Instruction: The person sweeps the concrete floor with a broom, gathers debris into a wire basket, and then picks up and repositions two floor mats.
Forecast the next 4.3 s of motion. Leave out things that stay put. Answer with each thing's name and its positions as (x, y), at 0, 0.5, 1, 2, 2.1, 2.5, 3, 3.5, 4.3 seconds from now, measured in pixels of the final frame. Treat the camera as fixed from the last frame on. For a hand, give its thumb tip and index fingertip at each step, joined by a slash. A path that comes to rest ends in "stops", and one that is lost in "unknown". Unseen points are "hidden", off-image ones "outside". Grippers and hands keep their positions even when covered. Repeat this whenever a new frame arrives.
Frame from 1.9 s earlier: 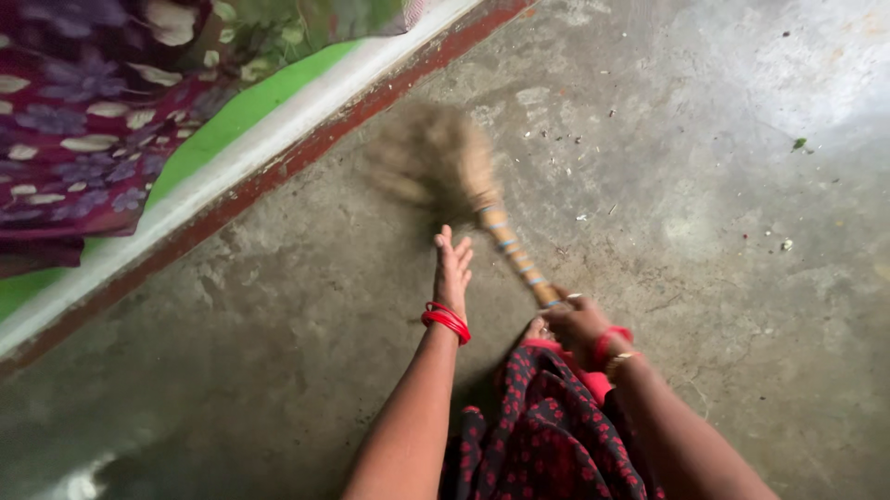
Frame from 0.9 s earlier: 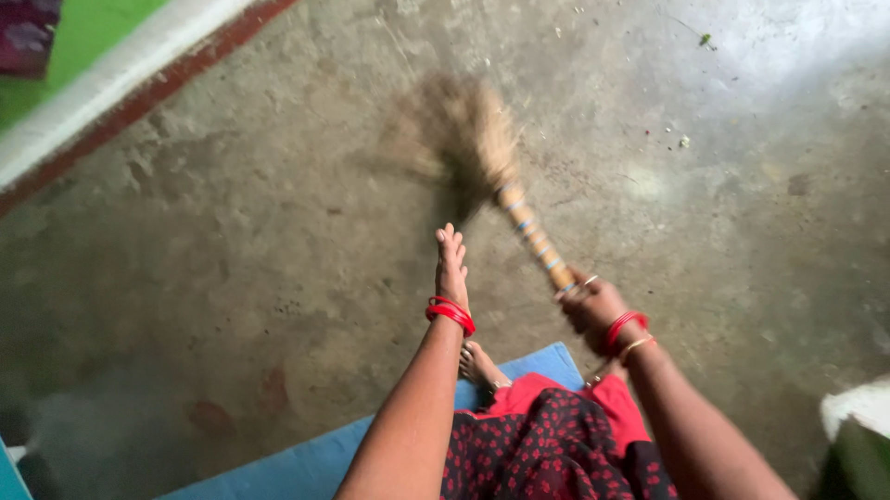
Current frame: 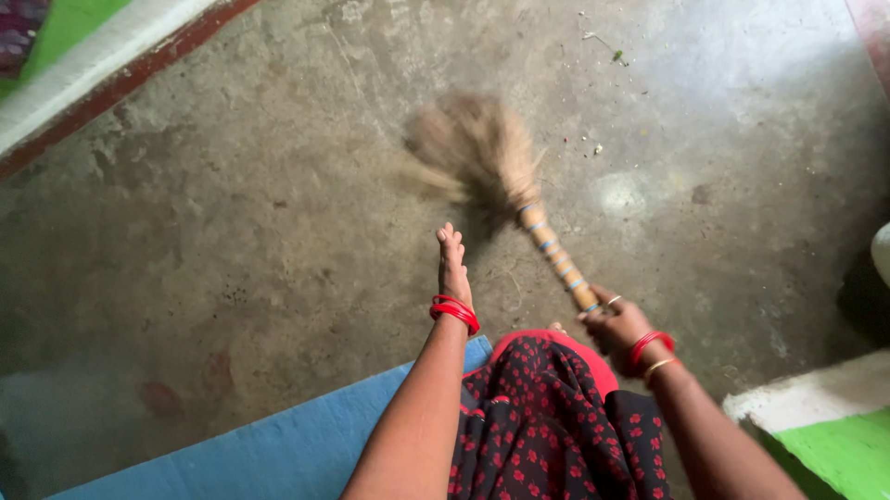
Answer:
straw hand broom with blue-banded handle: (526, 206) (531, 189) (592, 338) (777, 278) (789, 236) (553, 261) (687, 68) (599, 50) outside
left hand: (440, 237)/(446, 227) (443, 299)/(448, 271) (481, 408)/(494, 371) (618, 386)/(615, 344) (622, 364)/(620, 324) (560, 261)/(563, 244) (545, 159)/(552, 154) (561, 51)/(567, 65) outside
right hand: (582, 317)/(586, 289) (577, 330)/(589, 285) (663, 450)/(658, 420) (811, 403)/(817, 360) (796, 375)/(807, 333) (646, 374)/(642, 334) (686, 212)/(706, 175) (646, 158)/(646, 136) (538, 67)/(545, 57)

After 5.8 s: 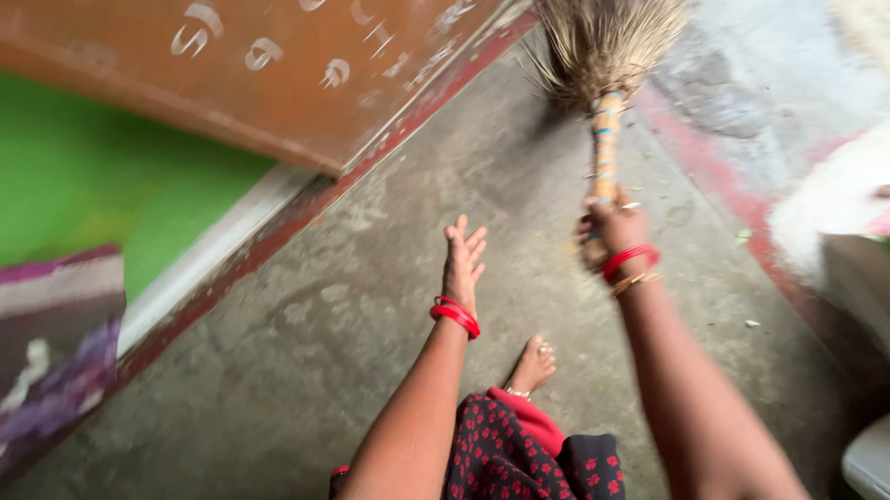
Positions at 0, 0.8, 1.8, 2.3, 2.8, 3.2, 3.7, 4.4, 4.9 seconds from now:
straw hand broom with blue-banded handle: (608, 104) (610, 165) (661, 464) outside (605, 475) (722, 486) outside (783, 423) (729, 352)
left hand: (447, 232)/(461, 219) (483, 236)/(498, 224) (549, 380)/(555, 359) (584, 489)/(591, 456) (581, 465)/(581, 438) (704, 461)/(688, 434) (703, 437)/(683, 416) (750, 364)/(724, 349) (701, 235)/(682, 246)
right hand: (588, 200)/(594, 194) (559, 327)/(589, 295) (542, 489)/(546, 493) outside (480, 494)/(484, 491) outside outside (654, 472)/(680, 468) (582, 410)/(625, 415)

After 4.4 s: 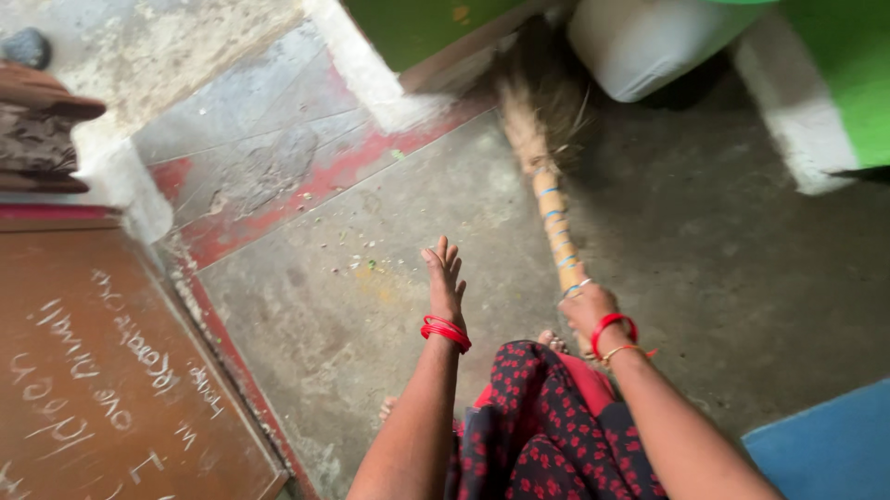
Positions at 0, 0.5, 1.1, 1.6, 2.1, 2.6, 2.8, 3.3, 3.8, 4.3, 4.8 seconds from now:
straw hand broom with blue-banded handle: (541, 174) (452, 226) (352, 255) (420, 361) (394, 364) (248, 280) (244, 263) (258, 193) (324, 329) (245, 122) (239, 44)
left hand: (425, 252)/(441, 238) (310, 276)/(347, 258) (266, 333)/(303, 305) (273, 416)/(308, 373) (227, 400)/(275, 358) (148, 361)/(202, 328) (137, 350)/(196, 315) (177, 339)/(212, 308) (215, 280)/(245, 259) (213, 216)/(245, 201) (154, 190)/(197, 180)
right hand: (564, 303)/(575, 269) (475, 370)/(494, 326) (384, 407)/(409, 360) (408, 464)/(424, 436) (362, 486)/(396, 447) (251, 324)/(259, 322) (270, 371)/(282, 337) (308, 321)/(327, 268) (409, 359)/(393, 327) (340, 173)/(322, 147) (323, 112)/(311, 80)

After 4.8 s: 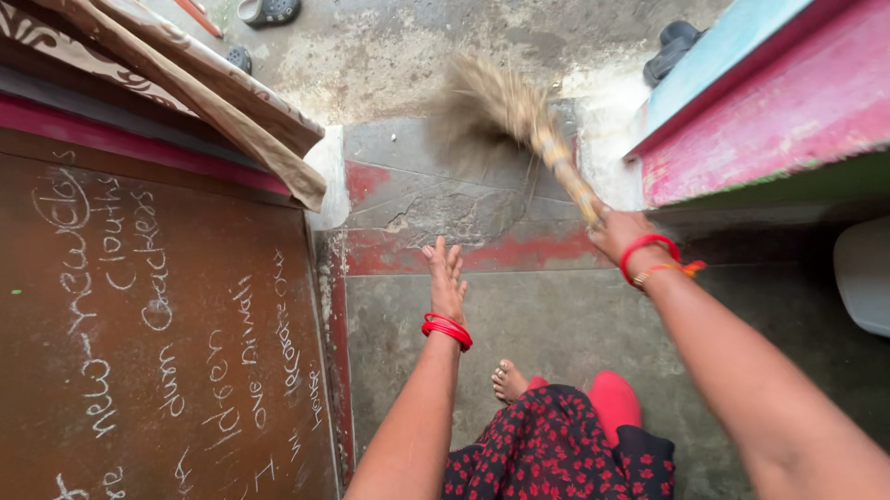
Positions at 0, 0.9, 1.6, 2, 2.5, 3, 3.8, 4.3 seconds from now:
straw hand broom with blue-banded handle: (544, 139) (448, 95) (504, 70) (449, 161) (449, 246) (585, 184) (472, 22) (383, 35)
left hand: (426, 253)/(440, 239) (402, 232)/(414, 227) (433, 170)/(437, 169) (419, 234)/(433, 228) (427, 278)/(404, 279) (486, 276)/(486, 257) (386, 134)/(403, 135) (287, 71)/(315, 82)
right hand: (593, 235)/(592, 198) (493, 196)/(493, 166) (599, 186)/(594, 148) (532, 214)/(523, 193) (572, 301)/(547, 269) (671, 255)/(657, 217) (523, 131)/(534, 102) (409, 96)/(417, 85)

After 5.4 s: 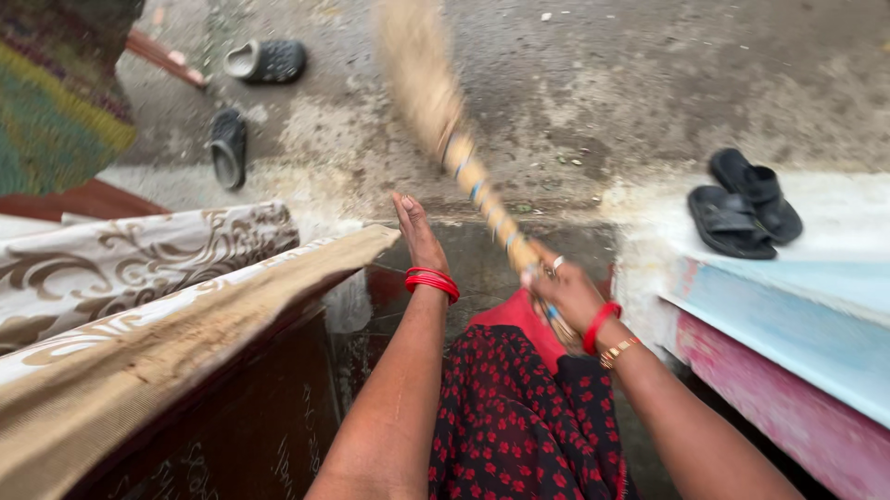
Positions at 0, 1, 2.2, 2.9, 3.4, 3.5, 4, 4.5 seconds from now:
straw hand broom with blue-banded handle: (456, 153) (629, 140) (443, 64) (335, 19) outside outside outside outside
left hand: (403, 202)/(394, 192) (493, 172)/(501, 167) (352, 42)/(378, 55) outside outside outside outside outside
right hand: (528, 282)/(533, 244) (683, 258)/(687, 229) (477, 166)/(484, 137) (377, 100)/(379, 76) outside (537, 19)/outside (565, 103)/(584, 98) (530, 30)/(548, 47)

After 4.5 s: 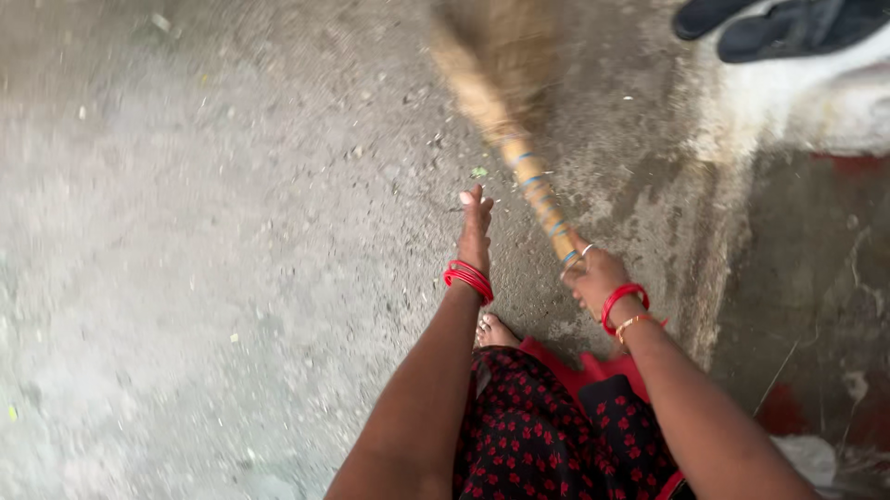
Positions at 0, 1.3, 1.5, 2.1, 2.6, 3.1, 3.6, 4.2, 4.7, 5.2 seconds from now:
straw hand broom with blue-banded handle: (512, 143) (557, 307) (480, 245) (456, 189) (476, 313) (334, 216) (360, 185) (369, 116) (332, 8) (417, 27)
left hand: (465, 202)/(475, 188) (440, 278)/(458, 265) (409, 246)/(435, 239) (332, 169)/(370, 169) (335, 230)/(378, 224) (257, 227)/(304, 217) (194, 109)/(251, 118) (147, 40)/(209, 56) outside/(286, 15) outside
right hand: (571, 272)/(579, 248) (492, 411)/(513, 395) (436, 371)/(472, 336) (403, 294)/(415, 290) (384, 401)/(419, 385) (278, 339)/(316, 317) (295, 266)/(310, 270) (301, 230)/(323, 226) (300, 184)/(311, 185) (353, 153)/(364, 154)

